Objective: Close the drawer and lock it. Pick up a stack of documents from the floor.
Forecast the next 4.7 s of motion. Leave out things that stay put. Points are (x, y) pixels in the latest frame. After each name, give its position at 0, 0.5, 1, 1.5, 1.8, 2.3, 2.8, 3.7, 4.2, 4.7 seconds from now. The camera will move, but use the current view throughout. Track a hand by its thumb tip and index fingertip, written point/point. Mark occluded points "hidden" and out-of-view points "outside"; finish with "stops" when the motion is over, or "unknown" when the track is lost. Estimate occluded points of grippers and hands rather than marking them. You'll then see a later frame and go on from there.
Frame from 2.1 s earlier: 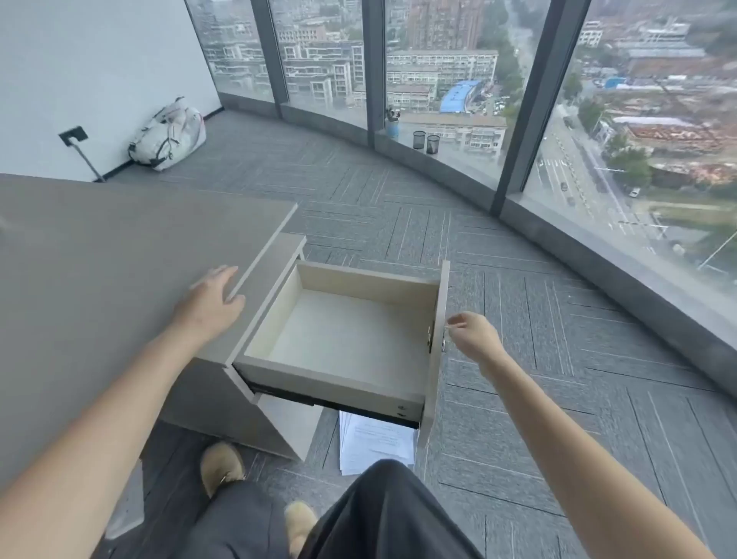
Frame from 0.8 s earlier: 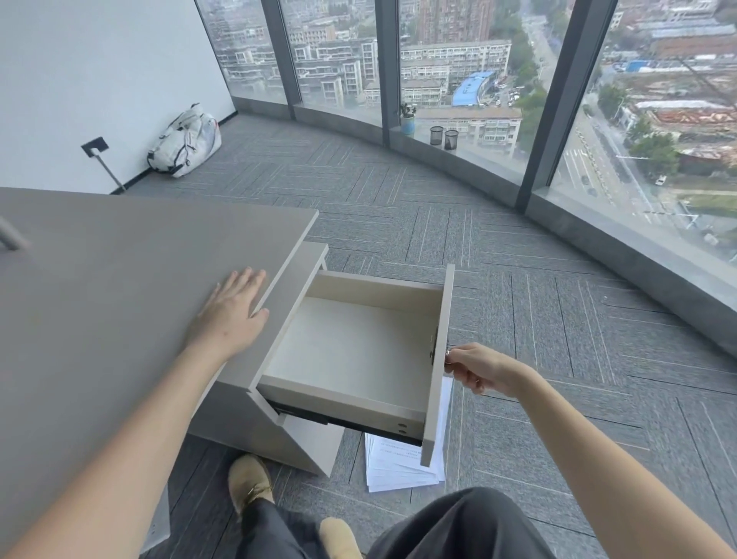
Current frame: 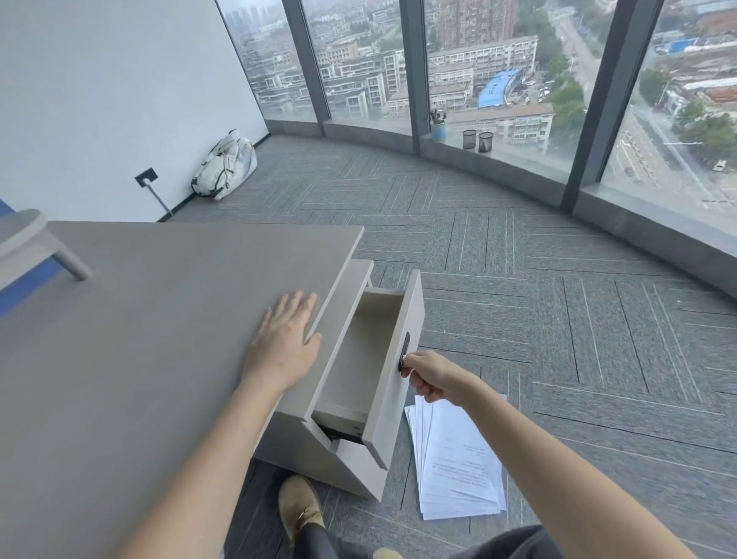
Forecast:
grey cabinet drawer: (378, 363) (358, 366) (343, 357) (355, 350) stops
small metal drawer key: (404, 365) (369, 358) (352, 356) stops
left hand: (315, 329)/(309, 287) (316, 327)/(309, 286) (314, 327)/(308, 287) (314, 328)/(308, 287) (315, 331)/(309, 286) (314, 334)/(308, 292) (380, 377)/(381, 360) (432, 406)/(427, 399) (432, 429)/(425, 425) (427, 444)/(415, 439)
right hand: (410, 367)/(408, 376) (374, 362)/(374, 369) (355, 359)/(352, 370) (357, 356)/(357, 365) (357, 348)/(362, 355) (359, 363)/(367, 351) (440, 399)/(438, 380) (492, 390)/(490, 384) (486, 416)/(486, 414) (501, 439)/(504, 439)

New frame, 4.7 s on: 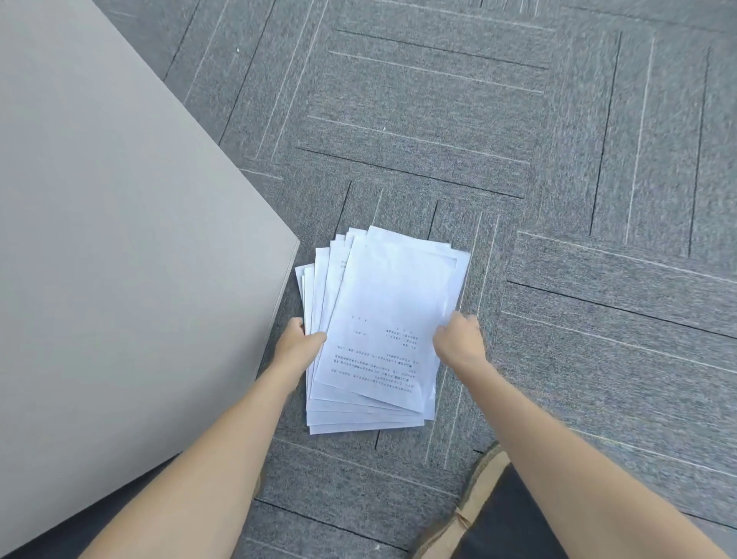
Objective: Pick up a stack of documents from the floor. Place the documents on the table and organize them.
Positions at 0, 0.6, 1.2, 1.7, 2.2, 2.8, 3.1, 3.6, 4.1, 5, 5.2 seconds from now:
stack of white printed documents: (380, 328) (379, 323) (379, 327) (389, 328) (382, 334) (396, 299) (449, 189) hidden hidden hidden hidden
left hand: (322, 338)/(306, 323) (319, 329)/(320, 310) (329, 338)/(323, 326) (329, 343)/(327, 327) (335, 339)/(329, 332) (338, 297)/(336, 288) (332, 176)/(325, 159) unknown
right hand: (448, 332)/(451, 327) (436, 322)/(430, 316) (440, 334)/(428, 333) (432, 333)/(435, 320) (428, 345)/(421, 329) (461, 313)/(454, 292) (614, 220)/(642, 191) unknown

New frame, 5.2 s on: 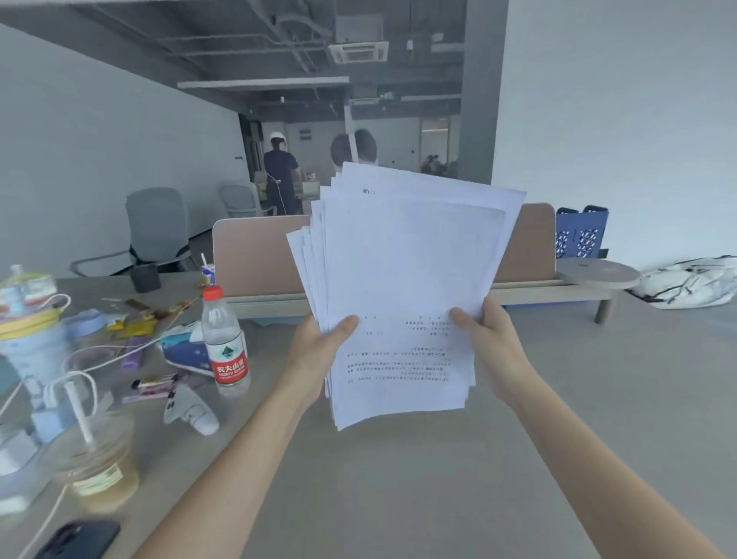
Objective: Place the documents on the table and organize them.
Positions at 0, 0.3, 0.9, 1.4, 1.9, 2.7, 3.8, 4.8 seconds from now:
stack of white printed documents: (403, 297) (419, 313) (434, 355) (440, 360) (444, 371) (444, 343) (439, 346) (602, 386)
left hand: (357, 318)/(354, 309) (374, 335)/(370, 325) (397, 353)/(391, 343) (409, 342)/(400, 328) (414, 365)/(410, 359) (409, 342)/(411, 347) (416, 390)/(415, 392) (549, 395)/(555, 387)
right hand: (454, 312)/(454, 301) (473, 329)/(466, 314) (483, 330)/(481, 314) (490, 281)/(497, 266) (494, 294)/(501, 250) (492, 353)/(492, 348) (494, 401)/(488, 397) (675, 418)/(655, 409)

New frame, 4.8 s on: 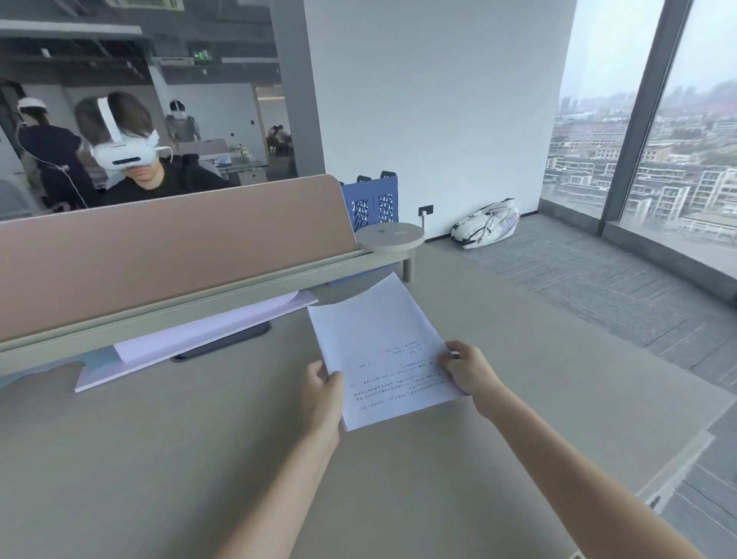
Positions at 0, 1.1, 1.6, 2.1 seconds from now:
stack of white printed documents: (383, 355) (444, 317) (440, 313) (436, 313)
left hand: (339, 380)/(343, 370) (411, 332)/(406, 330) (414, 326)/(410, 335) (410, 324)/(403, 324)
right hand: (445, 362)/(433, 357) (496, 311)/(487, 306) (491, 309)/(481, 307) (476, 304)/(464, 293)

